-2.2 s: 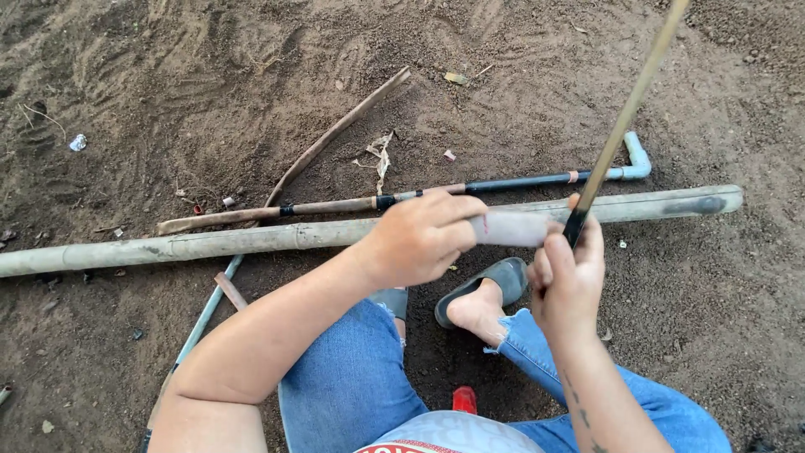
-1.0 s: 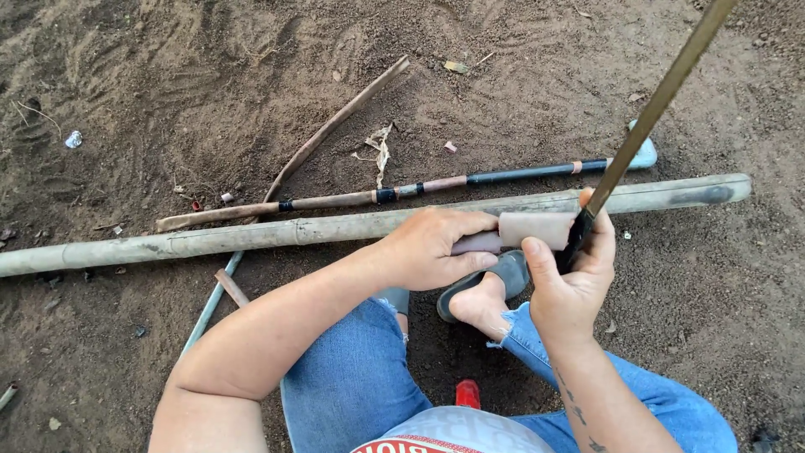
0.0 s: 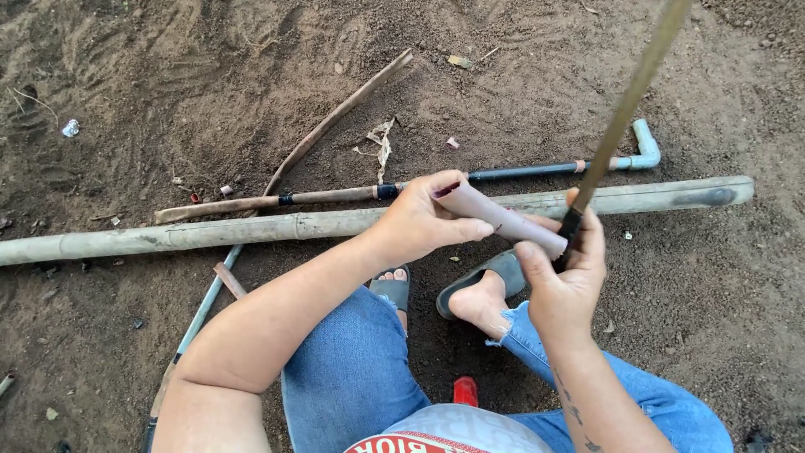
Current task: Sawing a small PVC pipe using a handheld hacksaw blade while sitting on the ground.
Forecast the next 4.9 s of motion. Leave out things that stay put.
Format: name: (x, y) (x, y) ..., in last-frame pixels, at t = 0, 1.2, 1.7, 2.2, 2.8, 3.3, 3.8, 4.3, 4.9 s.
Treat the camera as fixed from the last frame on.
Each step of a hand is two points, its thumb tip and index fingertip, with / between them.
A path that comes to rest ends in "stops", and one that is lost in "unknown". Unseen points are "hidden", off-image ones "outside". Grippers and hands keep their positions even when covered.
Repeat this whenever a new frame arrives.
hacksaw blade with black taped handle: (619, 126) (615, 133) (674, 143) (476, 189) (456, 188) (465, 179) (464, 173) (453, 184) (457, 165)
short pinkish PVC pipe piece: (501, 220) (501, 228) (488, 198) (466, 172) (428, 151) (445, 151) (459, 180) (450, 180) (459, 194)
left hand: (481, 230)/(474, 203) (486, 219)/(489, 204) (482, 223)/(473, 186) (448, 176)/(443, 168) (396, 137)/(399, 140) (431, 161)/(428, 163) (431, 172)/(428, 176) (432, 176)/(432, 179) (433, 182)/(430, 190)
right hand: (515, 246)/(574, 193) (529, 246)/(591, 195) (577, 266)/(601, 227) (508, 310)/(498, 273) (500, 308)/(489, 276) (507, 289)/(500, 259) (487, 281)/(475, 255) (481, 283)/(472, 253) (480, 287)/(471, 255)

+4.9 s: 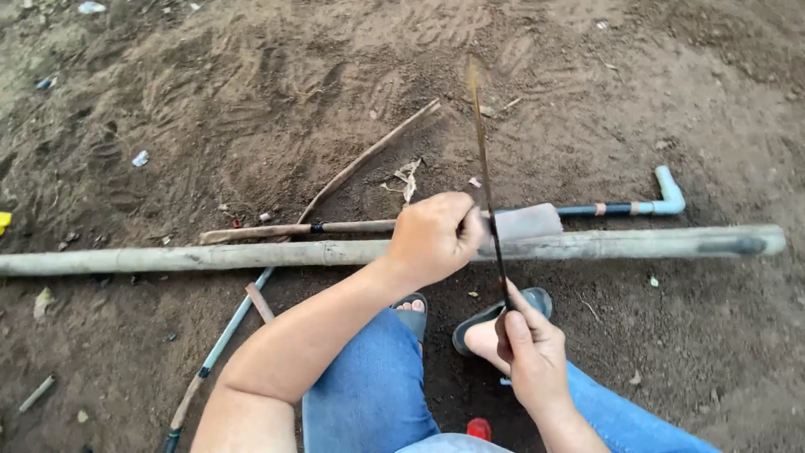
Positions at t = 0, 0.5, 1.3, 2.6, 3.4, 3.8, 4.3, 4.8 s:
hacksaw blade with black taped handle: (489, 201) (480, 200) (475, 211) (495, 193) (476, 183) (481, 191) (501, 186) (518, 190)
short pinkish PVC pipe piece: (491, 228) (478, 218) (469, 208) (496, 245) (493, 215) (490, 221) (503, 221) (515, 219)
left hand: (466, 215)/(464, 223) (481, 221)/(474, 228) (450, 203)/(453, 213) (476, 234)/(473, 239) (456, 214)/(460, 220) (466, 209)/(473, 236) (477, 225)/(499, 219) (493, 236)/(501, 226)
right hand: (509, 321)/(501, 288) (517, 307)/(510, 277) (509, 327)/(500, 296) (516, 304)/(499, 276) (507, 318)/(497, 283) (518, 327)/(511, 287) (528, 335)/(520, 293) (526, 331)/(512, 294)

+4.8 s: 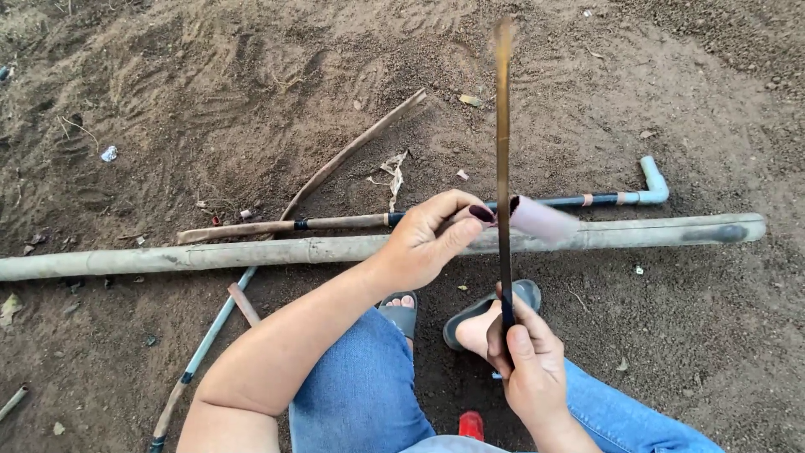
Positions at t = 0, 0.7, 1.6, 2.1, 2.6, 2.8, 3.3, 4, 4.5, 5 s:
hacksaw blade with black taped handle: (503, 182) (478, 208) (514, 175) (511, 173) (508, 170) (506, 169) (511, 184) (532, 198) (512, 209) (523, 205)
short pinkish PVC pipe piece: (501, 213) (473, 194) (495, 209) (489, 199) (484, 191) (499, 255) (507, 238) (491, 223) (483, 202) (472, 189)
left hand: (479, 231)/(486, 220) (463, 218)/(468, 200) (486, 221)/(460, 206) (482, 214)/(470, 210) (471, 212)/(462, 201) (483, 230)/(481, 215) (509, 246)/(486, 242) (481, 247)/(483, 223) (478, 232)/(480, 203) (451, 198)/(498, 200)
right hand: (513, 325)/(499, 289) (503, 339)/(492, 303) (525, 320)/(514, 292) unknown

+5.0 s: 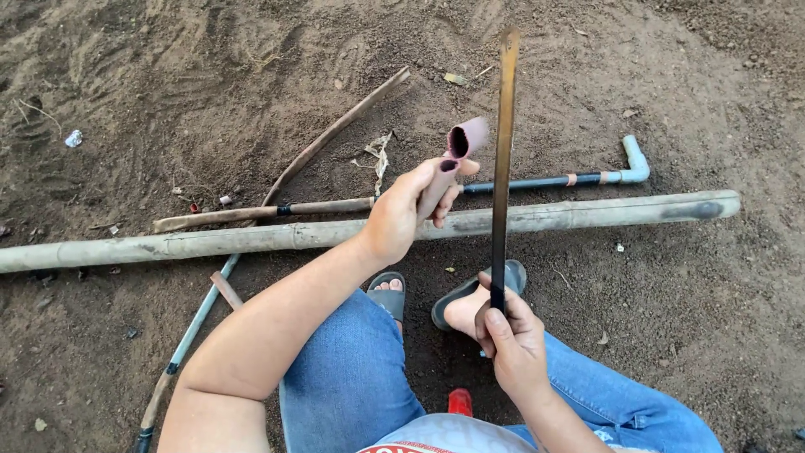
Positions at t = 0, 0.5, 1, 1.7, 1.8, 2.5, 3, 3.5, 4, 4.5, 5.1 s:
hacksaw blade with black taped handle: (502, 176) (480, 143) (504, 129) (488, 121) (485, 120) (486, 119) (488, 117) (490, 112) (481, 116) (485, 120) (472, 124)
short pinkish PVC pipe piece: (453, 157) (442, 143) (461, 164) (444, 159) (443, 160) (449, 163) (442, 160) (451, 163) (443, 163) (439, 160) (439, 159)
left hand: (433, 166)/(478, 169) (444, 170)/(461, 155) (454, 202)/(480, 167) (456, 178)/(465, 185) (453, 177)/(465, 184) (459, 180)/(468, 188) (460, 180)/(464, 187) (466, 184)/(470, 183) (460, 178)/(466, 179) (454, 175)/(460, 182) (450, 172)/(458, 182)
right hand: (491, 312)/(483, 278) (483, 293)/(484, 248) (498, 283)/(509, 229) (490, 278)/(517, 214) (489, 277)/(514, 215) (491, 276)/(513, 216) (493, 279)/(517, 216) (494, 275)/(515, 213) (492, 279)/(511, 217) (491, 286)/(511, 226) (483, 291)/(504, 232)

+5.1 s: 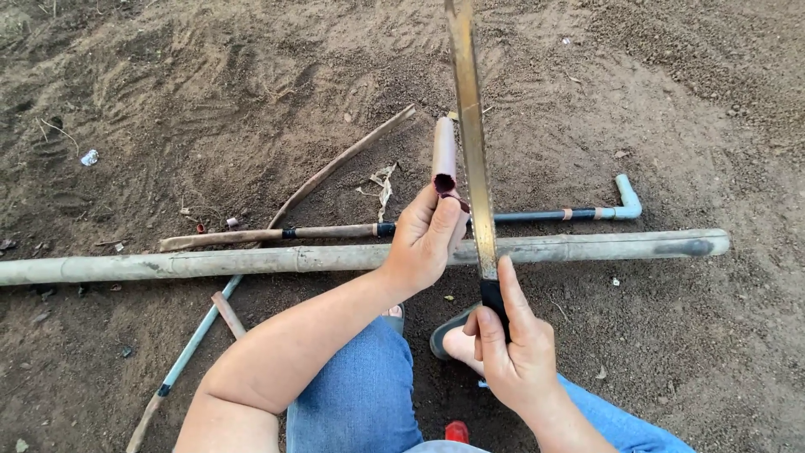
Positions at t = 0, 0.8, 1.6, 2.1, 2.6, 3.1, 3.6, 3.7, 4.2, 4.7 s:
hacksaw blade with black taped handle: (474, 161) (469, 176) (468, 162) (464, 176) (461, 171) (456, 175) (461, 174) (459, 179) stops
short pinkish PVC pipe piece: (445, 190) (433, 184) (441, 189) (426, 184) (432, 183) (427, 183) (433, 189) (425, 184) stops
left hand: (455, 203)/(462, 212) (441, 195)/(453, 203) (452, 203)/(458, 210) (440, 197)/(445, 203) (462, 211)/(460, 190) (451, 204)/(448, 204) (456, 210)/(451, 212) (454, 208)/(451, 206) (453, 207)/(451, 204) (451, 206)/(445, 207)
right hand: (482, 316)/(503, 260) (478, 330)/(495, 276) (479, 323)/(496, 269) (475, 325)/(491, 271) (475, 324)/(493, 270) (473, 324)/(489, 269) (472, 326)/(490, 270) (473, 327)/(489, 271) (472, 331)/(487, 276) (471, 331)/(485, 276)

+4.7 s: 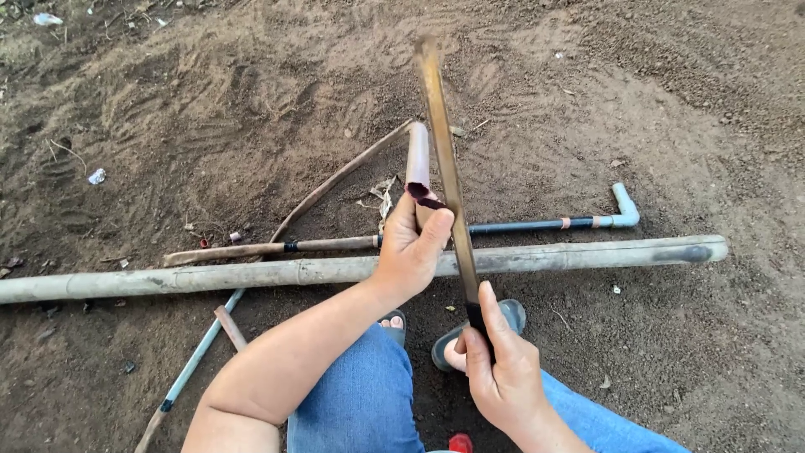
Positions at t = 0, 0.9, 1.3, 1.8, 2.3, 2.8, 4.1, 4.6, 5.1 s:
hacksaw blade with black taped handle: (453, 191) (457, 183) (457, 177) (457, 188) (465, 177) (459, 180) (467, 184) (474, 174) (467, 172)
short pinkish PVC pipe piece: (420, 196) (428, 201) (430, 206) (426, 205) (436, 210) (426, 203) (422, 202) (436, 194) (436, 198)
left hand: (446, 216)/(441, 216) (451, 223)/(449, 220) (455, 225)/(451, 221) (455, 226)/(451, 223) (458, 230)/(453, 224) (457, 226)/(450, 223) (446, 222)/(443, 222) (443, 206)/(449, 215) (435, 204)/(452, 215)
right hand: (470, 339)/(482, 283) (474, 337)/(485, 284) (473, 330)/(487, 279) (472, 335)/(487, 282) (474, 332)/(488, 280) (473, 330)/(489, 277) (474, 339)/(495, 282) (480, 340)/(502, 284) (480, 334)/(497, 278)

